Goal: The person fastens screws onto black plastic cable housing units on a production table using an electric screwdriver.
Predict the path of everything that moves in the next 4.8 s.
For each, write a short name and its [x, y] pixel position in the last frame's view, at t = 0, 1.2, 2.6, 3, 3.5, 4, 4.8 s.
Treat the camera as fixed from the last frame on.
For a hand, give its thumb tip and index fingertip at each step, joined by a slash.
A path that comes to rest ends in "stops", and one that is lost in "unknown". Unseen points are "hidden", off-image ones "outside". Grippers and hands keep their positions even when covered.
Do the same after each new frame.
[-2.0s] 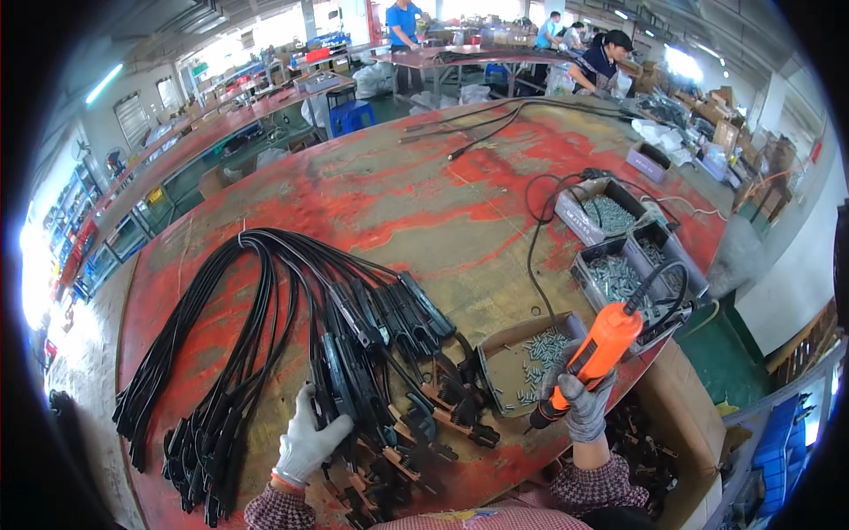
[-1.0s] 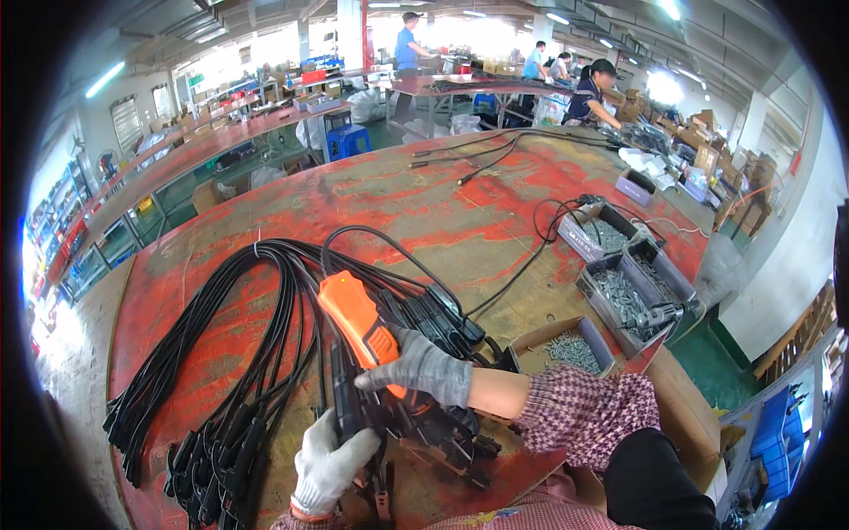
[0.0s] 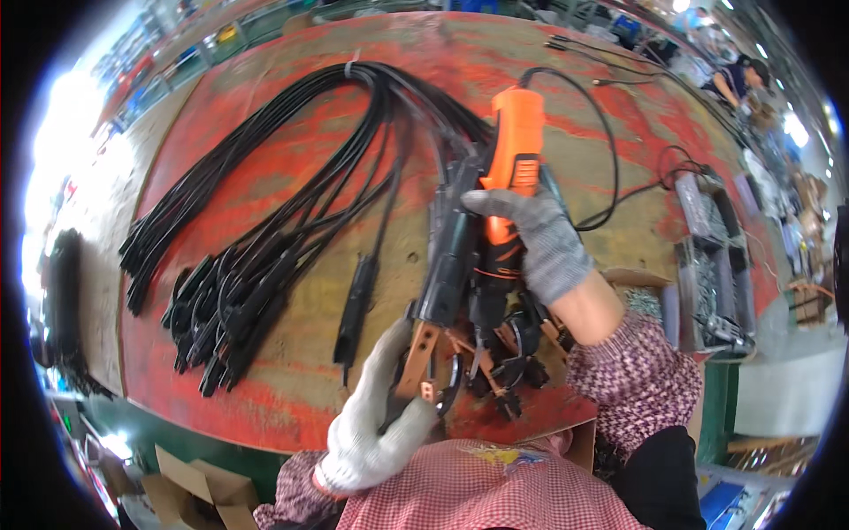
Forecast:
orange electric screwdriver: [509, 185] [704, 279] [735, 278] [735, 213] [725, 233] [737, 288] [725, 330]
black cable clamp with housing: [447, 272] [587, 269] [574, 260] [572, 252] [567, 254] [578, 262] [573, 267]
left hand: [418, 407]/[400, 328] [557, 279]/[562, 319] [545, 275]/[566, 310] [546, 280]/[560, 311] [537, 277]/[556, 292] [545, 275]/[563, 307] [560, 281]/[566, 302]
right hand: [471, 198]/[483, 177] [691, 258]/[703, 252] [757, 316]/[722, 230] [654, 242]/[667, 196] [630, 272]/[647, 212] [708, 295]/[705, 252] [771, 374]/[746, 287]

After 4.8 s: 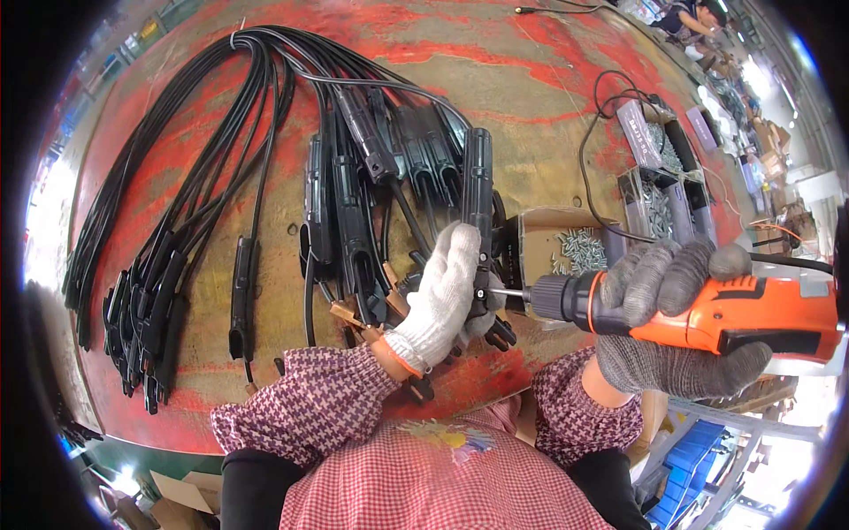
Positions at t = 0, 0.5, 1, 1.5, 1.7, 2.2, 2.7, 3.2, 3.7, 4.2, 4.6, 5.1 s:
orange electric screwdriver: [696, 307] [691, 319] [695, 325] [694, 366] [696, 394] [660, 338] [657, 292] [237, 157] [386, 57] [435, 125] [709, 243] [695, 266]
black cable clamp with housing: [476, 212] [476, 215] [472, 213] [474, 205] [472, 227] [192, 337] [202, 340] stops
black cable clamp with housing: [243, 298] [243, 298] [243, 298] [243, 298] [243, 298] [243, 298] [246, 284] [211, 281] [322, 177] [354, 217] [465, 223] [463, 218]
left hand: [465, 230]/[481, 254] [462, 230]/[479, 253] [457, 228]/[478, 263] [463, 224]/[477, 243] [448, 235]/[482, 287] [194, 374]/[174, 356] [211, 330]/[257, 312] [202, 379]/[211, 260] [313, 361]/[286, 271] [286, 244]/[365, 224] [450, 230]/[485, 236] [450, 224]/[475, 239]
right hand: [763, 380]/[730, 244] [753, 379]/[720, 241] [723, 405]/[688, 239] [693, 438]/[690, 297] [737, 415]/[714, 378] [689, 383]/[676, 284] [698, 301]/[609, 251] [191, 239]/[210, 153] [318, 107]/[349, 63] [351, 193]/[411, 109] [722, 203]/[719, 191] [687, 244]/[698, 222]

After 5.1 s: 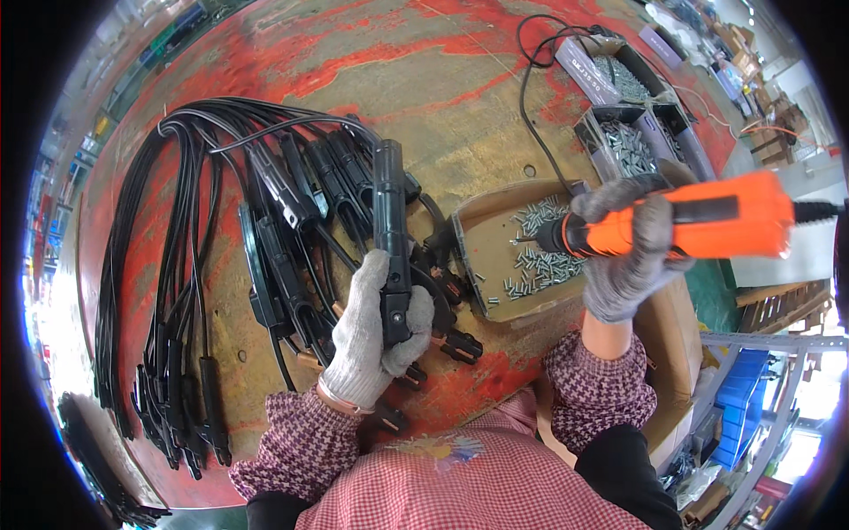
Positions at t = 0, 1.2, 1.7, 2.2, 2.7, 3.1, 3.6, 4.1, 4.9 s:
orange electric screwdriver: [670, 225] [573, 116] [588, 152] [605, 172] [411, 155] [430, 126] [341, 100] [275, 125] [425, 93]
black cable clamp with housing: [391, 238] [403, 234] [402, 234] [401, 234] [401, 232] [397, 231] [391, 235] [393, 278] [403, 230]
left hand: [369, 254]/[409, 256] [388, 256]/[422, 282] [385, 256]/[420, 283] [385, 256]/[425, 290] [384, 254]/[418, 269] [378, 256]/[413, 274] [364, 254]/[412, 252] [357, 250]/[409, 277] [376, 254]/[419, 262]
right hand: [649, 201]/[663, 162] [760, 47]/outside [748, 68]/outside [771, 116]/[596, 16] unknown

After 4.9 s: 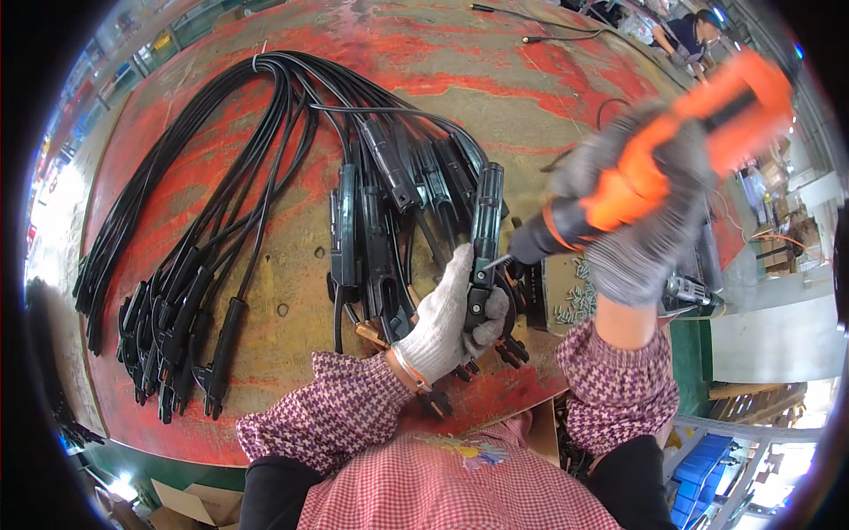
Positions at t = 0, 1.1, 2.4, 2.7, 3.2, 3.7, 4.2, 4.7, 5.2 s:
orange electric screwdriver: [643, 172] [695, 310] [694, 359] [660, 284] [341, 181] [451, 108] [466, 122] [469, 118] [517, 156]
black cable clamp with housing: [484, 241] [473, 242] [211, 373] stops
black cable clamp with housing: [346, 228] [346, 228] [337, 229] [317, 315] [327, 301] [396, 213] [402, 208] [401, 206] [445, 239]
left hand: [465, 253]/[497, 270] [454, 246]/[497, 256] [358, 269]/[323, 221] [328, 372]/[336, 346] [281, 323]/[305, 289] [386, 334]/[350, 263] [379, 323]/[338, 252] [392, 297]/[349, 230] [402, 243]/[457, 243]
right hand: [699, 148]/[630, 120] [748, 310]/[724, 286] [727, 374]/[723, 318] [648, 287]/[647, 219] [299, 265]/[307, 173] [395, 136]/[426, 95] [414, 140]/[432, 113] [410, 141]/[440, 109] [456, 178]/[494, 138]

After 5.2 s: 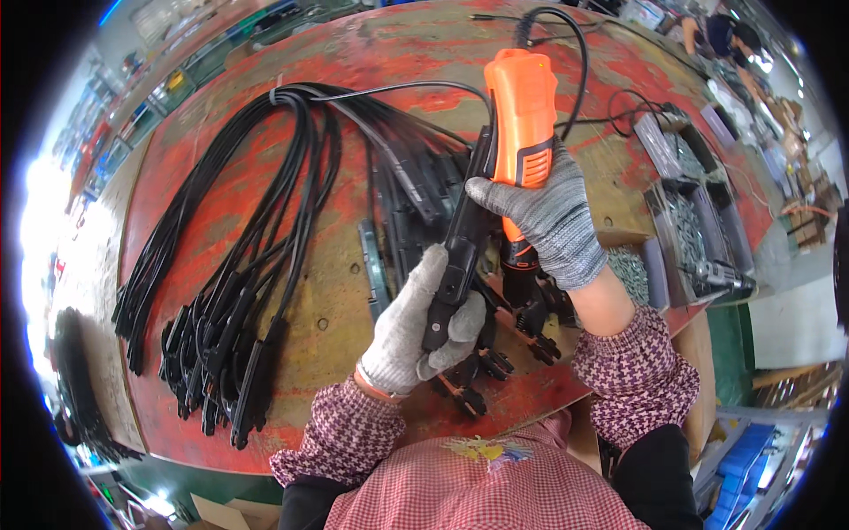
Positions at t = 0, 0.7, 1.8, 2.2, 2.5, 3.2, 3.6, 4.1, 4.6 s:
orange electric screwdriver: [520, 159] [696, 250] [678, 224] [668, 238] [664, 227] [621, 162] [617, 160] [629, 156] [622, 173]
black cable clamp with housing: [463, 245] [499, 246] [512, 247] stops
left hand: [422, 252]/[475, 248] [484, 251]/[519, 257] [489, 255]/[522, 271] [492, 255]/[525, 272] [492, 257]/[524, 274] [495, 255]/[518, 290] [489, 252]/[514, 305] [488, 250]/[513, 305] [485, 250]/[512, 297]
right hand: [465, 188]/[498, 144] [670, 230]/[683, 213] [764, 202]/[708, 136] [771, 222]/[699, 148] [759, 205]/[690, 131] [638, 93]/[570, 71] [645, 149]/[576, 89] [690, 155]/[599, 65] [758, 247]/[563, 95]

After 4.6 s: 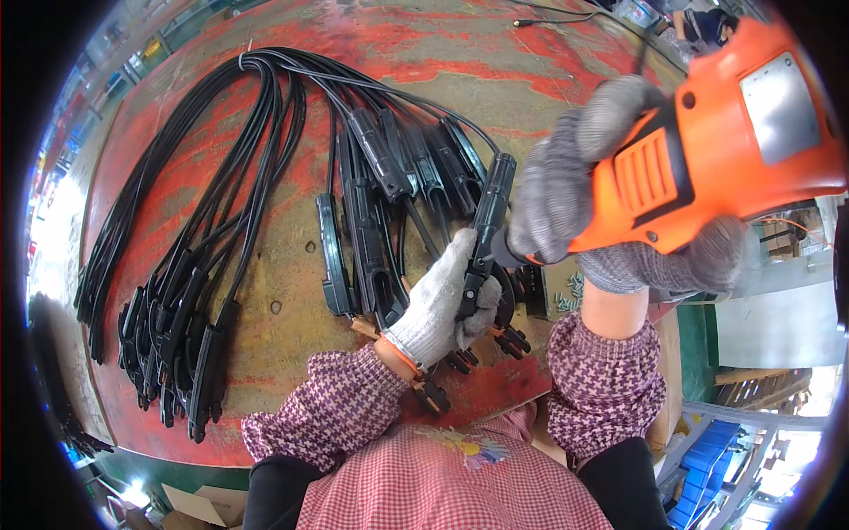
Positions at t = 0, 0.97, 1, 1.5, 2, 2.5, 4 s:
orange electric screwdriver: [670, 166] [690, 246] [673, 247] [615, 299] [645, 244] [398, 173] [441, 134]
black cable clamp with housing: [487, 232] [439, 228] [405, 239] [232, 376] stops
black cable clamp with housing: [333, 254] [333, 254] [333, 254] [333, 254] [291, 247] [298, 259] [372, 235]
left hand: [460, 232]/[487, 286] [405, 291]/[422, 292] [380, 311]/[396, 298] [322, 319]/[292, 285] [280, 280]/[311, 278] [272, 262]/[331, 288] [305, 253]/[382, 242]
right hand: [795, 279]/[610, 54] [722, 233]/[673, 209] [685, 233]/[644, 222] [540, 303]/[559, 274] [610, 278]/[605, 242] [355, 185]/[369, 165] [386, 180]/[407, 125]

